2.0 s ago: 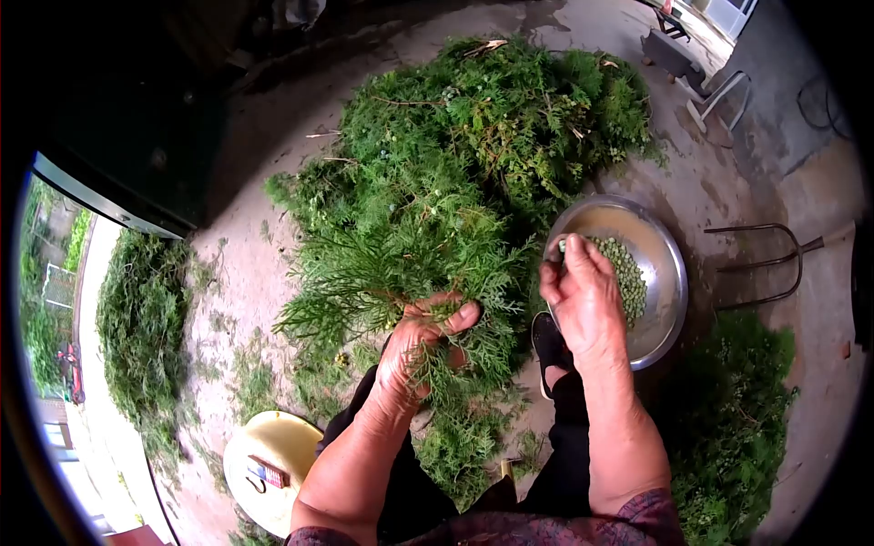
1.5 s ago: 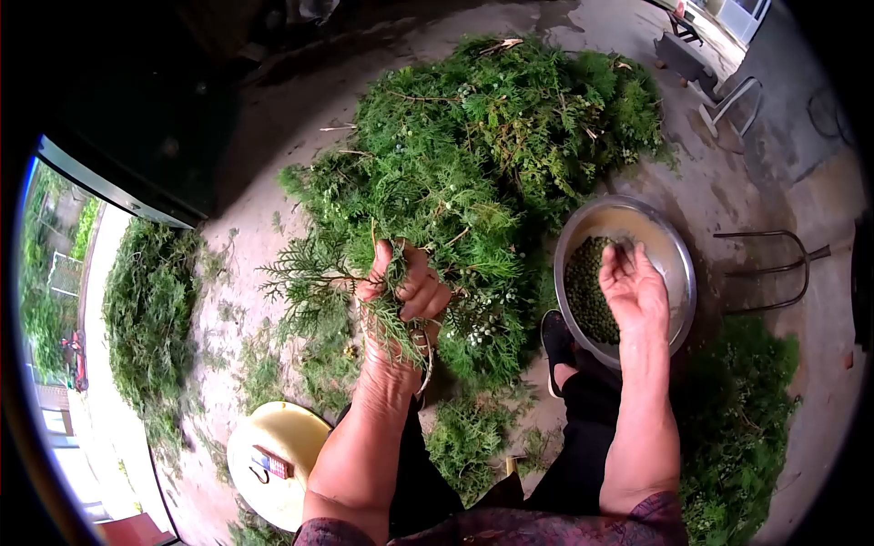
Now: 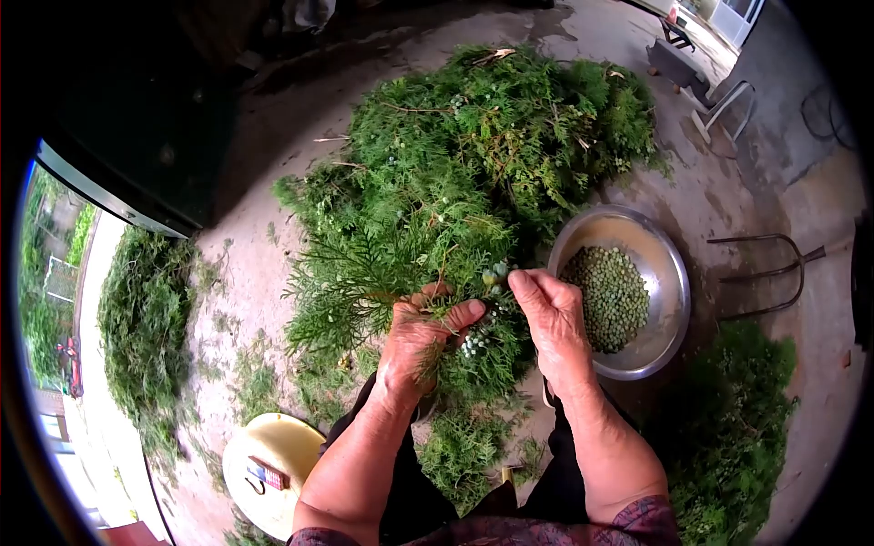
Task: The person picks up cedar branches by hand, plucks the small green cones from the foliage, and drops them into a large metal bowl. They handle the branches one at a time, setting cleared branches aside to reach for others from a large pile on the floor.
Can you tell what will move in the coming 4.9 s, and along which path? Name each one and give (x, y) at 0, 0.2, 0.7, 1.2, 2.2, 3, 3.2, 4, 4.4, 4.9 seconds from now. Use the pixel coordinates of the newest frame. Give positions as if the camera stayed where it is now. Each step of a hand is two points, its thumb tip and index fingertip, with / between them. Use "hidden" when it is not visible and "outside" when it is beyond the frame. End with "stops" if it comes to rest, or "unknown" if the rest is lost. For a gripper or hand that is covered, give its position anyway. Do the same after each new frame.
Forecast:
flat green cedar branch with few cones: (385, 293) (386, 295) (387, 296) (398, 303) (518, 359) hidden hidden hidden hidden hidden
left hand: (482, 303)/(456, 290) (481, 307)/(463, 297) (468, 306)/(456, 299) (483, 320)/(470, 310) (520, 399)/(517, 373) (217, 402)/(223, 395) (276, 366)/(285, 359) (313, 315)/(330, 306) (290, 317)/(301, 295) (308, 315)/(321, 296)
right hand: (513, 278)/(508, 287) (497, 297)/(494, 292) (561, 259)/(556, 254) (502, 308)/(508, 284) (661, 257)/(653, 253) (534, 365)/(530, 362) (530, 391)/(530, 390) (485, 419)/(486, 415) (487, 412)/(499, 395) (476, 425)/(472, 421)

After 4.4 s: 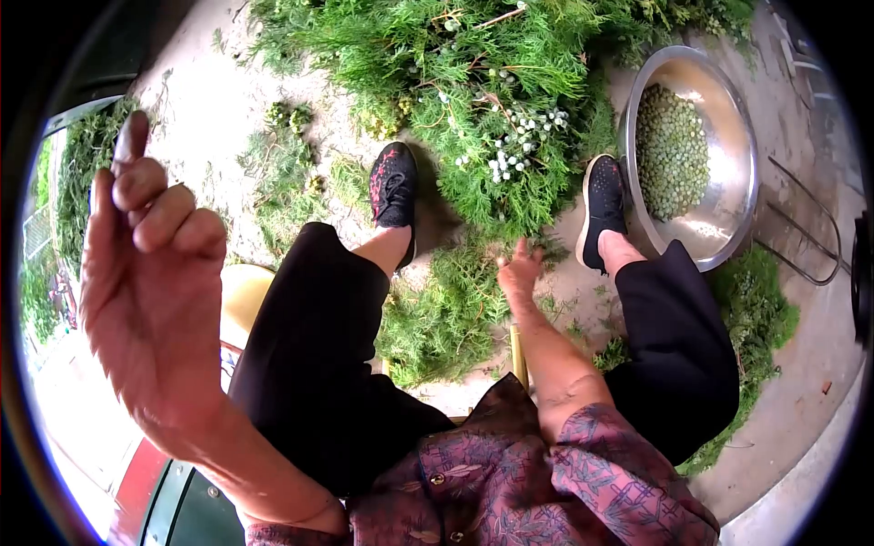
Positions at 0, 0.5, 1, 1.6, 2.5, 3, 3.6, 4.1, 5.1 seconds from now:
cedar branch with pale cone clusters: hidden hidden hidden hidden (542, 107) (578, 531) outside outside (526, 539)
left hand: (106, 198)/(153, 114) (130, 176)/(193, 97) (164, 140)/(223, 79) (142, 143)/(201, 85) (157, 183)/(188, 117) outside outside outside (514, 542)/(517, 533)
right hand: (505, 259)/(524, 238) (491, 276)/(486, 269) (529, 242)/(530, 239) (560, 125)/(554, 115) (584, 129)/(580, 137) (556, 492)/(556, 478) outside outside (541, 533)/(540, 521)

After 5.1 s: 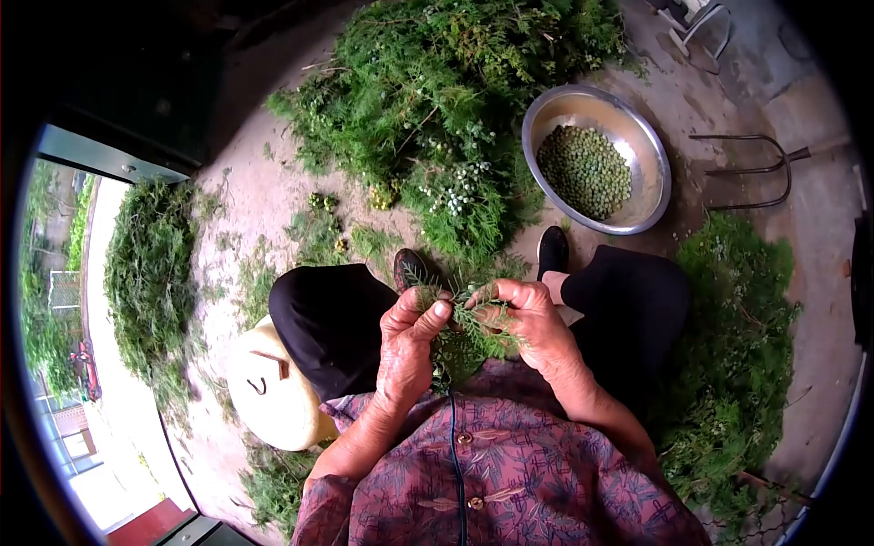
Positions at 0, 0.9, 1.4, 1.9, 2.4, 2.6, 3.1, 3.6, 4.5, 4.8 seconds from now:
cedar branch with pale cone clusters: (467, 328) (469, 319) (466, 276) (479, 281) (448, 254) (451, 245) (446, 236) (449, 250) stops
left hand: (445, 303)/(447, 298) (399, 288)/(402, 279) (394, 289)/(393, 274) (442, 312)/(434, 296) (452, 300)/(456, 299) (455, 304)/(459, 302) (447, 306)/(453, 306) (456, 310)/(459, 310) (452, 308)/(460, 307) (459, 308)/(458, 303)
right hand: (476, 314)/(470, 302) (496, 286)/(510, 278) (510, 271)/(509, 254) (514, 263)/(506, 248) (491, 284)/(494, 275) (471, 299)/(480, 284) (519, 271)/(514, 272) (461, 318)/(479, 305) (506, 304)/(497, 295) (487, 312)/(477, 297)

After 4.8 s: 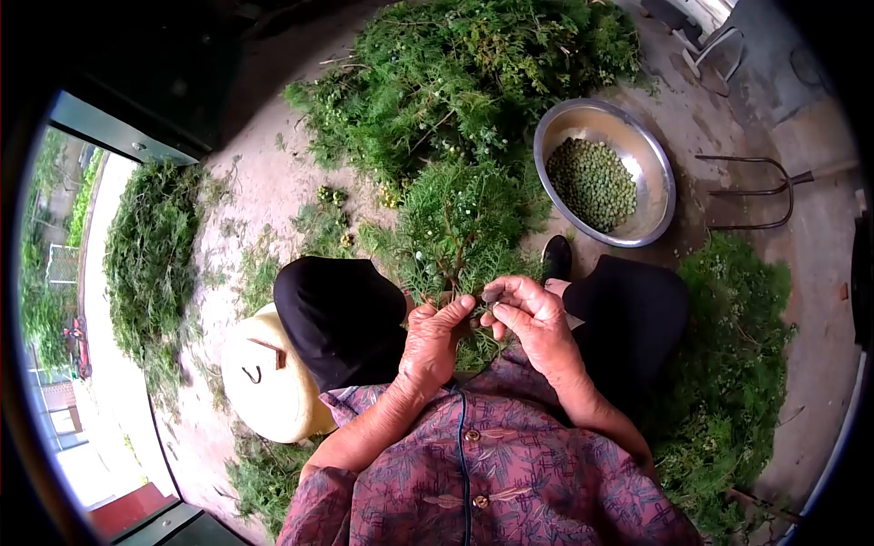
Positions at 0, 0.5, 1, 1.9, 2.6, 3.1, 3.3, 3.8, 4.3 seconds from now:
cedar branch with pale cone clusters: (460, 243) (466, 248) (470, 251) (460, 255) (465, 253) (470, 253) (468, 253) (479, 252) (464, 261)
left hand: (469, 302)/(468, 298) (457, 294)/(453, 284) (471, 306)/(466, 295) (460, 309)/(456, 299) (470, 313)/(468, 307) (471, 313)/(477, 309) (469, 312)/(474, 299) (444, 290)/(463, 288) (447, 310)/(445, 295)
right hand: (497, 307)/(489, 292) (523, 299)/(517, 297) (497, 301)/(495, 297) (516, 304)/(516, 290) (596, 269)/(588, 261) (490, 329)/(495, 320) (486, 331)/(491, 321) (503, 311)/(493, 308) (695, 200)/(674, 186)

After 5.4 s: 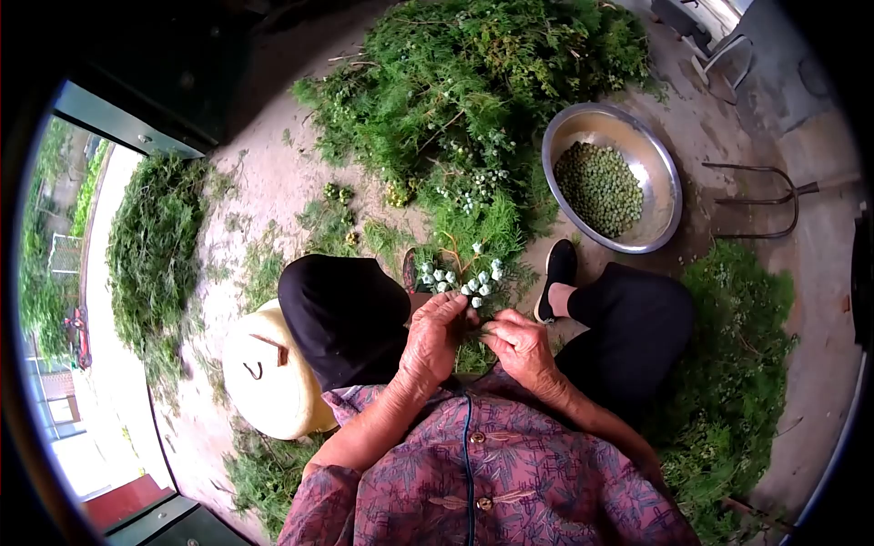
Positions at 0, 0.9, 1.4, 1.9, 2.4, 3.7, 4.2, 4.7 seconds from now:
cedar branch with pale cone clusters: (467, 262) (490, 262) (496, 279) (495, 294) (491, 290) (493, 322) (486, 323) (496, 309)
left hand: (460, 297)/(462, 299) (486, 324)/(489, 325) (471, 338)/(470, 346) (479, 333)/(480, 334) (484, 337)/(484, 336) (484, 347)/(481, 344) (479, 339)/(476, 336) (478, 346)/(474, 344)
right hand: (488, 338)/(488, 326) (533, 252)/(525, 259) (582, 235)/(575, 233) (533, 286)/(536, 271) (491, 306)/(495, 297) (502, 304)/(501, 298) (513, 304)/(511, 294) (533, 279)/(528, 278)

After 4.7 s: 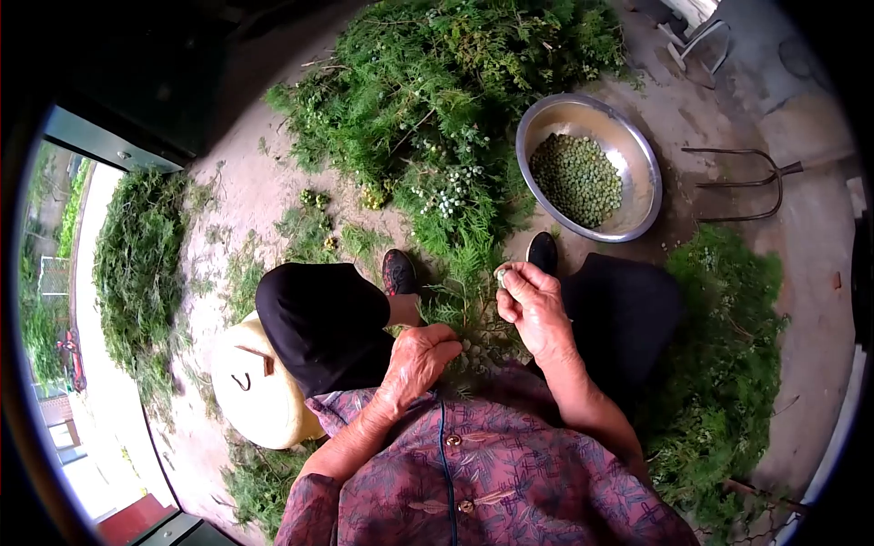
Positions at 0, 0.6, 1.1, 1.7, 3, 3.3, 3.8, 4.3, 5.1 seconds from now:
cedar branch with pale cone clusters: (471, 307) (465, 277) (456, 257) (464, 259) (464, 286) (467, 292) (457, 280) (458, 287) (449, 265)
left hand: (455, 345)/(452, 344) (449, 319)/(451, 326) (450, 312)/(451, 314) (452, 312)/(452, 322) (450, 321)/(447, 331) (450, 328)/(443, 342) (443, 318)/(439, 336) (448, 322)/(444, 338) (444, 309)/(440, 328)
right hand: (506, 275)/(502, 274) (693, 177)/(649, 180) (468, 316)/(467, 288) (486, 286)/(483, 279) (462, 343)/(474, 318) (507, 289)/(505, 303) (497, 300)/(492, 296) (530, 270)/(525, 272) (451, 320)/(455, 312)

